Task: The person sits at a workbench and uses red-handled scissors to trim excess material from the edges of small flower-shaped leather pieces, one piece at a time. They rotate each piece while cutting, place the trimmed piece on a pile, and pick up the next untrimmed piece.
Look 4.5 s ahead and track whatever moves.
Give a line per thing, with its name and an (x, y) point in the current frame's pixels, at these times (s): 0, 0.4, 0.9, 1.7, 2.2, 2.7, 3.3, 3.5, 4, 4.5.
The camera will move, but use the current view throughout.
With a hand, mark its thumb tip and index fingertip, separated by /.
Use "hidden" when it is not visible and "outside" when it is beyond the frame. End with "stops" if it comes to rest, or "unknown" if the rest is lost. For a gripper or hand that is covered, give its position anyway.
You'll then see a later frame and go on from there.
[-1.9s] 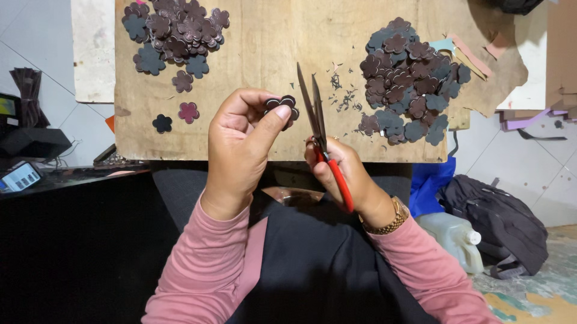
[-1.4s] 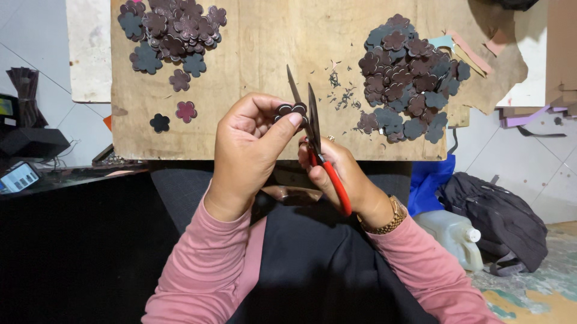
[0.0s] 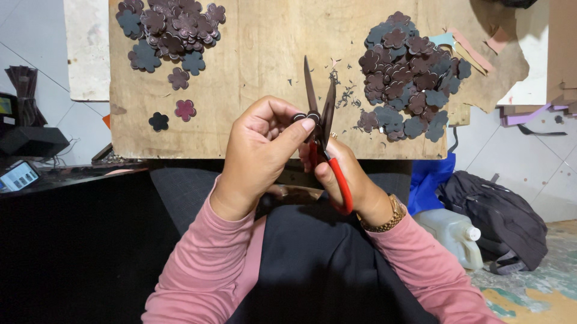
red-handled scissors: (321, 144) (323, 131) (323, 135) (314, 122) (313, 124) (312, 104) (380, 137) stops
dark brown leather flower: (307, 122) (308, 110) (307, 114) (289, 94) (286, 91) (285, 65) (365, 96) stops
left hand: (306, 126)/(301, 122) (309, 109)/(302, 107) (308, 113)/(301, 108) (291, 96)/(289, 88) (289, 91)/(285, 81) (290, 70)/(275, 43) (372, 104)/(349, 68) (368, 100)/(345, 62) (368, 103)/(348, 61) (362, 100)/(343, 77)
right hand: (321, 174)/(300, 153) (319, 154)/(306, 144) (322, 157)/(310, 152) (312, 147)/(296, 128) (310, 148)/(305, 143) (315, 128)/(304, 123) (387, 166)/(367, 157) (386, 166)/(366, 157) (388, 165)/(366, 155) (395, 167)/(361, 151)

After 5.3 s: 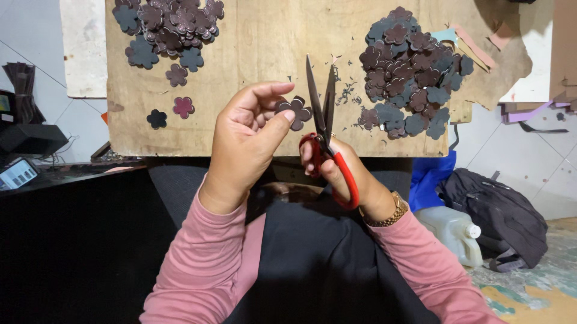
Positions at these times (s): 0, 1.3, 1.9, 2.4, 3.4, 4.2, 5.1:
red-handled scissors: (325, 141) (335, 163) (334, 164) (333, 167) (347, 177) (393, 225) (535, 233)
dark brown leather flower: (294, 112) (314, 132) (309, 131) (306, 133) (307, 144) (334, 219) (485, 224)
left hand: (290, 114)/(292, 87) (314, 137)/(295, 99) (311, 138)/(289, 99) (307, 141)/(282, 98) (305, 151)/(277, 111) (322, 225)/(314, 189) (471, 236)/(467, 203)
right hand: (328, 169)/(303, 157) (337, 195)/(310, 162) (337, 194)/(315, 173) (334, 198)/(321, 181) (357, 213)/(323, 183) (343, 225)/(357, 220) (482, 255)/(489, 233)

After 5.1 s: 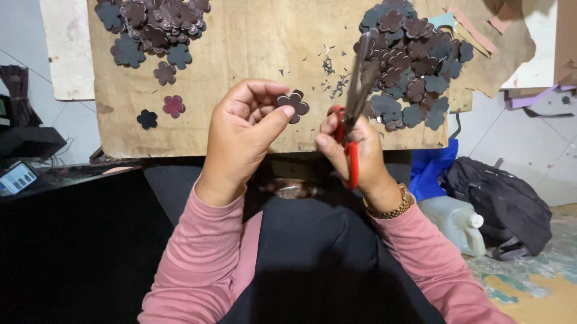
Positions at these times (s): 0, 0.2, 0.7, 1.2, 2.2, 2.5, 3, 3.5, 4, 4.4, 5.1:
red-handled scissors: (350, 124) (303, 133) (303, 141) (304, 141) (305, 139) (305, 138) (303, 138) (304, 138) (300, 142) stops
dark brown leather flower: (292, 105) (276, 114) (285, 125) (287, 124) (292, 125) (293, 124) (292, 123) (290, 121) (282, 121) (274, 119) (265, 112)
left hand: (284, 113)/(280, 93) (269, 114)/(267, 104) (282, 124)/(278, 116) (285, 124)/(280, 103) (292, 124)/(278, 105) (292, 121)/(277, 104) (292, 120)/(276, 104) (288, 121)/(275, 96) (282, 120)/(266, 91) (276, 120)/(261, 88) (270, 113)/(250, 78)
right hand: (319, 141)/(327, 129) (292, 157)/(289, 133) (299, 169)/(285, 145) (299, 168)/(285, 142) (300, 165)/(285, 143) (301, 165)/(282, 138) (295, 159)/(285, 147) (297, 159)/(292, 156) (295, 163)/(292, 160) (295, 164)/(289, 154) (291, 165)/(289, 160)

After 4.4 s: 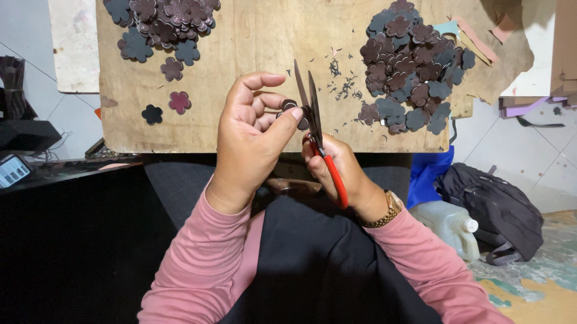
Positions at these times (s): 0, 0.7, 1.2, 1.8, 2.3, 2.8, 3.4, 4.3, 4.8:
red-handled scissors: (316, 140) (313, 140) (312, 139) (311, 139) (332, 128) (360, 113) (318, 142) (324, 138) (323, 139)
dark brown leather flower: (294, 113) (284, 105) (282, 99) (282, 99) (292, 109) (309, 125) (304, 121) (314, 123) (313, 124)
left hand: (296, 114)/(280, 79) (291, 107)/(269, 68) (284, 101)/(256, 59) (274, 98)/(250, 59) (284, 114)/(265, 68) (309, 125)/(312, 107) (300, 119)/(298, 111) (310, 120)/(306, 118) (311, 121)/(306, 118)
right hand: (314, 163)/(304, 152) (309, 163)/(304, 158) (308, 162)/(305, 157) (306, 165)/(306, 158) (317, 150)/(314, 146) (320, 133)/(328, 124) (310, 173)/(298, 147) (323, 165)/(301, 145) (319, 167)/(303, 147)

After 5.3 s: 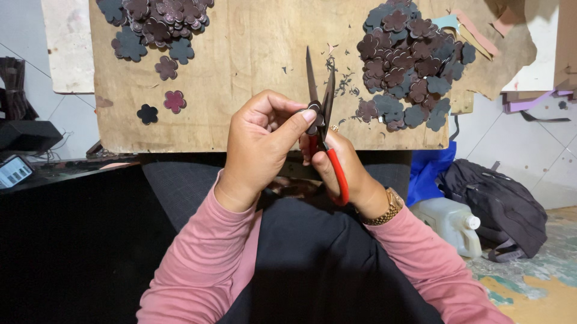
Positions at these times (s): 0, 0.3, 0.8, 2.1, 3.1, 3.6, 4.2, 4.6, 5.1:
dark brown leather flower: (311, 117) (311, 116) (306, 116) (282, 105) (283, 105) (281, 101) (289, 109) (286, 107) (285, 100)
left hand: (309, 113)/(303, 112) (308, 114)/(302, 113) (303, 112)/(299, 107) (286, 105)/(279, 88) (288, 107)/(269, 73) (283, 105)/(262, 65) (290, 113)/(270, 70) (289, 111)/(266, 64) (282, 105)/(265, 67)
right hand: (320, 160)/(302, 146) (318, 155)/(305, 152) (319, 160)/(306, 155) (312, 160)/(308, 158) (313, 161)/(305, 155) (313, 162)/(305, 157) (317, 166)/(299, 151) (315, 164)/(305, 157) (320, 166)/(308, 152)

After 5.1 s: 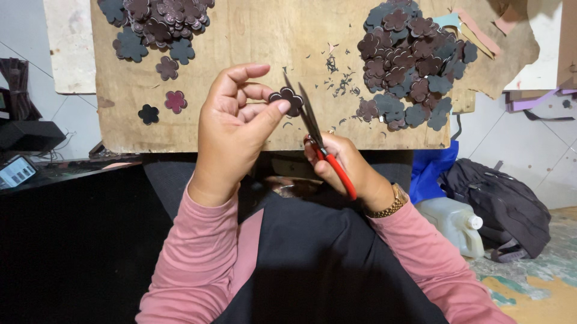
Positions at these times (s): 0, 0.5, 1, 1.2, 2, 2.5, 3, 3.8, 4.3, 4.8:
red-handled scissors: (318, 140) (372, 103) (375, 116) (378, 117) (381, 113) (383, 106) (358, 111) (342, 140) (316, 157) (315, 156)
dark brown leather flower: (286, 101) (290, 91) (287, 105) (289, 107) (293, 107) (290, 112) (295, 130) (297, 121) (302, 126) (300, 127)
left hand: (282, 106)/(265, 68) (280, 91)/(272, 75) (278, 108)/(273, 91) (284, 113)/(275, 95) (285, 114)/(280, 93) (279, 111)/(282, 101) (292, 130)/(291, 97) (289, 132)/(288, 116) (294, 136)/(288, 117) (295, 139)/(289, 119)
right hand: (320, 167)/(308, 153) (380, 116)/(350, 120) (377, 133)/(349, 130) (376, 135)/(350, 132) (370, 131)/(352, 129) (368, 120)/(355, 119) (328, 137)/(327, 131) (328, 171)/(314, 153) (304, 192)/(294, 147) (308, 188)/(299, 161)

